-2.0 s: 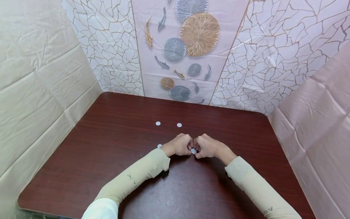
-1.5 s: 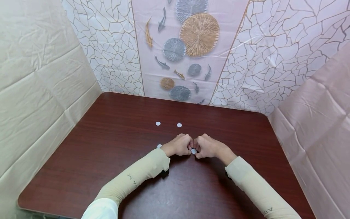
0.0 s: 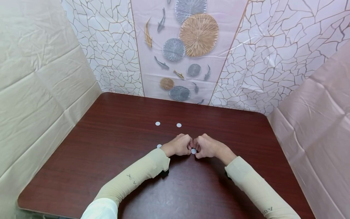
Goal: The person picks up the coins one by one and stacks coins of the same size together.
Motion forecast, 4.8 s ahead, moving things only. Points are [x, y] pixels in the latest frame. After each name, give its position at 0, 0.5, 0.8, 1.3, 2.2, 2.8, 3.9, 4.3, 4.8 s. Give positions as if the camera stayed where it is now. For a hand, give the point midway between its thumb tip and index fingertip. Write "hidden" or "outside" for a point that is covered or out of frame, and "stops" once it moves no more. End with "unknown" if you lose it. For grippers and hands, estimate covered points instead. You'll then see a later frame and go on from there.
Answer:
left hand: [194, 150] [194, 150] [193, 149] [181, 137] [160, 122] [161, 121] [162, 123] stops

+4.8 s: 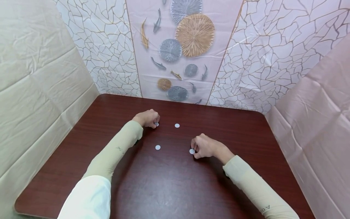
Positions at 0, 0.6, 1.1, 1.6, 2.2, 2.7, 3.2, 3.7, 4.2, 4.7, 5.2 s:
small silver coin: [157, 124] [157, 124] [157, 124] [157, 124] [157, 125] [155, 125] [149, 128] [143, 136] [138, 142] [134, 144] [132, 144]
left hand: [159, 125] [160, 125] [159, 125] [158, 125] [158, 125] [156, 126] [151, 129] [144, 136] [139, 141] [135, 143] [133, 144]

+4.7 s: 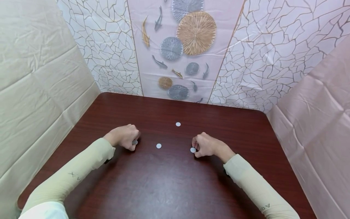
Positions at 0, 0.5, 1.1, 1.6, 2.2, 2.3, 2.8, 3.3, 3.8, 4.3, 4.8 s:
right hand: [198, 151] [198, 151] [198, 150] [196, 143] [187, 130] [186, 129] [184, 125] [182, 124] stops

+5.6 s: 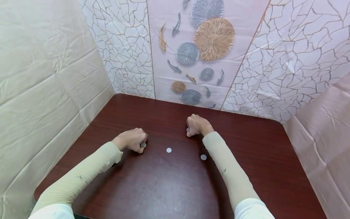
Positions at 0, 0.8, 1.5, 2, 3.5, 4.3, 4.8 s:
small silver coin: [188, 130] [188, 129] [182, 131] [171, 135] [147, 143] [145, 144] [144, 144]
right hand: [194, 131] [194, 130] [187, 132] [175, 136] [153, 146] [151, 146] [150, 146]

